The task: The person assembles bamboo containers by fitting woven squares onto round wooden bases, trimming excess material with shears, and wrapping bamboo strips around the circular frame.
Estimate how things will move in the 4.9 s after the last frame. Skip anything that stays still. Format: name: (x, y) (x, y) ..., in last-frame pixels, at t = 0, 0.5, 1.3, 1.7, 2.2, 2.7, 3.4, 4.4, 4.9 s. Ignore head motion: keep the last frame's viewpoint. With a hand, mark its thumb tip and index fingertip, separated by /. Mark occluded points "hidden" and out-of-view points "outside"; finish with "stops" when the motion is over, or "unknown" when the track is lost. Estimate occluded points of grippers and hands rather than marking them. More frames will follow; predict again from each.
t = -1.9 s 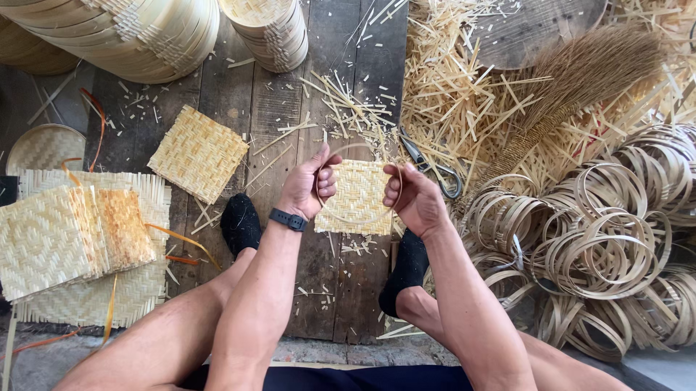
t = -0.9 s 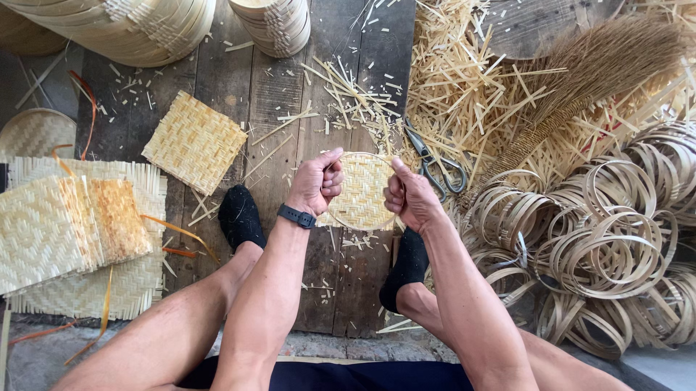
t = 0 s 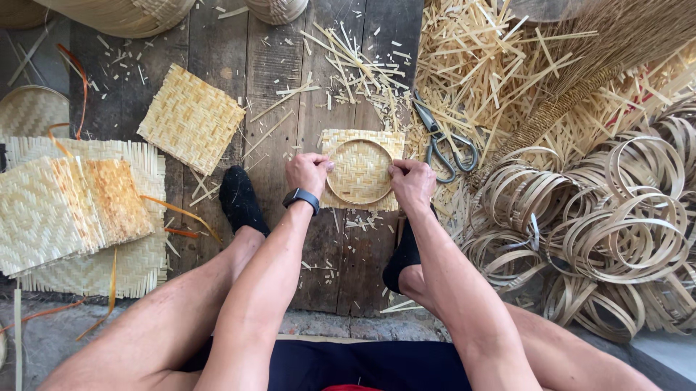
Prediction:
left hand: (331, 163)/(326, 157) (332, 168)/(325, 161) (332, 168)/(327, 162) (371, 140)/(371, 132) (359, 134)/(368, 134) (365, 131)/(363, 134) (367, 130)/(364, 133) (334, 145)/(332, 147) (335, 146)/(333, 148)
right hand: (392, 167)/(397, 162) (392, 168)/(398, 164) (388, 170)/(393, 170) (362, 194)/(361, 207) (390, 155)/(397, 157) (388, 142)/(395, 144) (389, 146)/(392, 148) (346, 130)/(359, 133) (366, 104)/(370, 114)

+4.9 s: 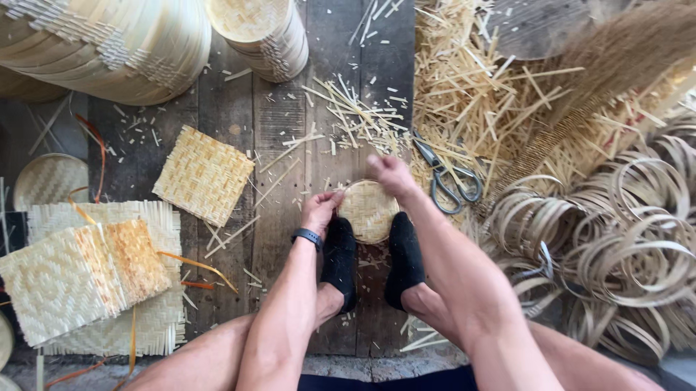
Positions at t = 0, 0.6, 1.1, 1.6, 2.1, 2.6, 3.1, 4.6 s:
thin bamboo rim ring: (368, 212) (385, 215) (377, 208) (373, 197) (379, 198) (382, 202) (380, 209) (381, 210)
woven bamboo piece: (368, 212) (380, 204) (372, 200) (376, 195) (379, 196) (383, 201) (380, 212) (372, 206)
round wooden mold: hidden (385, 211) (378, 206) (375, 196) (382, 198) (384, 202) (382, 208) (382, 210)
metal shears: (443, 172) (443, 172) (434, 190) (448, 211) (423, 204) (419, 195) (419, 199) (426, 200)
left hand: (341, 193)/(339, 193) (374, 235)/(384, 233) (391, 227)/(384, 190) (376, 217)/(376, 183) (397, 214)/(383, 183) (395, 219)/(382, 188) (381, 229)/(391, 197) (396, 226)/(375, 191)
right hand: (368, 157)/(372, 163) (470, 213)/(474, 209) (448, 216)/(457, 196) (452, 257)/(441, 234) (430, 218)/(453, 206) (435, 205)/(450, 194) (440, 206)/(452, 198) (443, 208)/(459, 196)

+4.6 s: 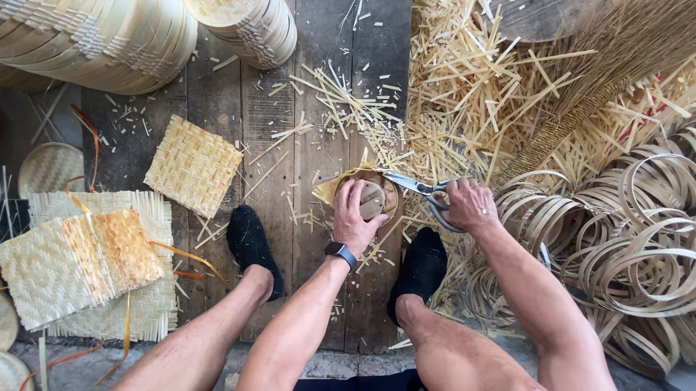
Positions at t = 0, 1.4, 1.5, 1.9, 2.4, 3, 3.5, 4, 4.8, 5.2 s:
thin bamboo rim ring: (368, 200) (367, 205) (369, 208) (365, 206) (368, 210) (363, 205) (366, 207) (362, 205) (371, 220) (372, 209)
woven bamboo piece: (362, 194) (371, 199) (373, 201) (367, 204) (368, 209) (364, 205) (368, 206) (364, 204) (371, 220) (372, 209)
round wooden mold: (369, 200) (370, 205) (373, 206) (369, 206) (373, 210) (368, 206) (368, 209) (362, 206) (372, 226) (372, 208)
metal shears: (426, 190) (424, 194) (418, 192) (423, 194) (416, 193) (413, 189) (410, 190) (437, 187) (447, 156) (447, 156)
left hand: (384, 217)/(361, 180) (385, 223)/(384, 203) (384, 222)/(386, 205) (386, 221)/(367, 190) (386, 227)/(376, 200) (379, 223)/(370, 189) (369, 228)/(376, 196) (366, 221)/(355, 175) (363, 195)/(362, 189) (349, 219)/(354, 217)
right hand: (438, 199)/(457, 187) (436, 206)/(453, 188) (435, 210)/(447, 187) (446, 210)/(453, 191) (430, 204)/(445, 188) (428, 203)/(444, 181) (420, 203)/(444, 183) (448, 196)/(459, 201) (391, 203)/(392, 198) (397, 213)/(397, 215)

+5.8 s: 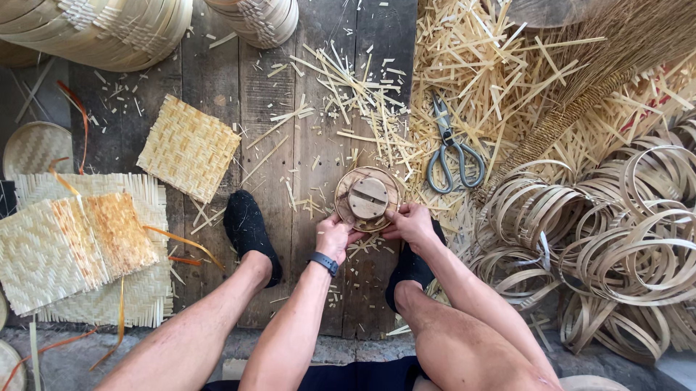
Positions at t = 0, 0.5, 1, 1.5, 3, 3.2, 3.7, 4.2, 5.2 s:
thin bamboo rim ring: (368, 199) (377, 189) (386, 185) (385, 184) (338, 195) (349, 197) (360, 197) (353, 198) (350, 129)
woven bamboo piece: (368, 199) (375, 186) (384, 181) (385, 181) (338, 195) (349, 197) (360, 197) (353, 198) (350, 129)
round wooden mold: (368, 198) (383, 200) (390, 195) (388, 193) (376, 223) hidden hidden hidden (355, 193)
left hand: (350, 220)/(355, 208) (358, 207)/(356, 183) (359, 202)/(355, 198) (376, 166)/(378, 162) (314, 166)/(312, 162) (327, 169)/(324, 161) (336, 171)/(335, 170) (327, 175)/(316, 170) (337, 167)/(344, 157)
right hand: (387, 210)/(393, 213) (383, 201)/(407, 190) (387, 188)/(404, 188) (375, 196)/(403, 190) (392, 213)/(393, 206) (389, 195)/(382, 199) (380, 174)/(391, 178) (382, 178)/(386, 178) (413, 196)/(418, 188)

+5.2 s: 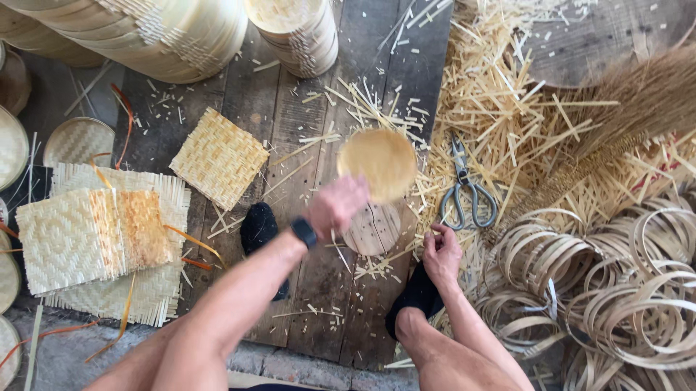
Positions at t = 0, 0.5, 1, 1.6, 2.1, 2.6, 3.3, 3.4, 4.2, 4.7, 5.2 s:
thin bamboo rim ring: (376, 165) outside outside outside stops
woven bamboo piece: (376, 165) outside outside outside stops
woven bamboo square: (219, 157) (219, 157) (219, 157) (219, 157) (207, 153) (205, 159) (381, 226) (384, 226) (375, 221) (390, 229) (370, 220)
left hand: (359, 198)/(368, 190) (291, 29)/(296, 22) (288, 27)/(295, 23) (250, 189)/(221, 157) (241, 192)/(220, 167) (232, 188)/(214, 168) (361, 256)/(369, 248) (369, 267)/(374, 251) (349, 223)/(339, 220) (384, 256)/(383, 256) (350, 223)/(340, 218)
right hand: (427, 234)/(433, 227) (426, 237)/(430, 230) (426, 238)/(430, 230) (425, 238)/(428, 230) (425, 236)/(429, 229) (426, 235)/(429, 228) (421, 226)/(416, 225) (406, 230)/(410, 225) (397, 226)/(419, 210) (383, 250)/(381, 228) (375, 253)/(375, 227)

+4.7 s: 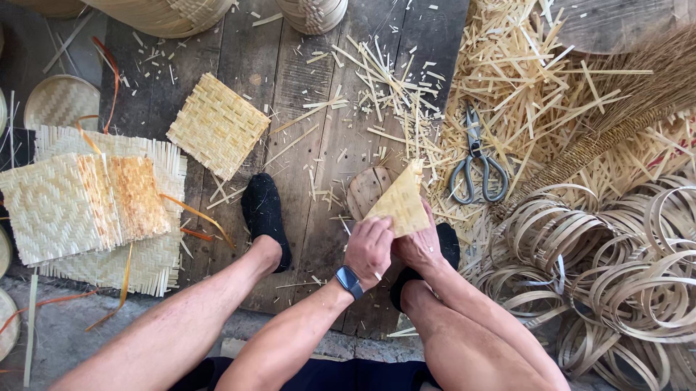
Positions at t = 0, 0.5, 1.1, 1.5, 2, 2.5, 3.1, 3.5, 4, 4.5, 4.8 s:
woven bamboo square: (399, 203) (376, 193) (399, 194) (416, 201) stops
single bamboo ring: hidden hidden hidden hidden outside (688, 228) (561, 202) (585, 217) (585, 217) (585, 217) hidden
bunch of bamboo rings: (655, 290) (655, 290) (655, 290) (655, 290) (655, 290) (655, 290) (655, 290) (683, 284) (666, 317) outside (675, 273)
left hand: (388, 231)/(387, 230) (350, 195)/(339, 189) (354, 192)/(336, 179) (336, 168)/(307, 154) (378, 172)/(357, 149) (405, 189)/(393, 168) (521, 234)/(523, 215) (460, 227)/(460, 213) (452, 228)/(451, 215) (471, 236)/(471, 224) (600, 290)/(618, 264)
right hand: (385, 223)/(384, 201) (377, 227)/(379, 200) (687, 250)/outside outside outside outside (566, 218)/(553, 223) outside (637, 290)/(653, 292) outside outside

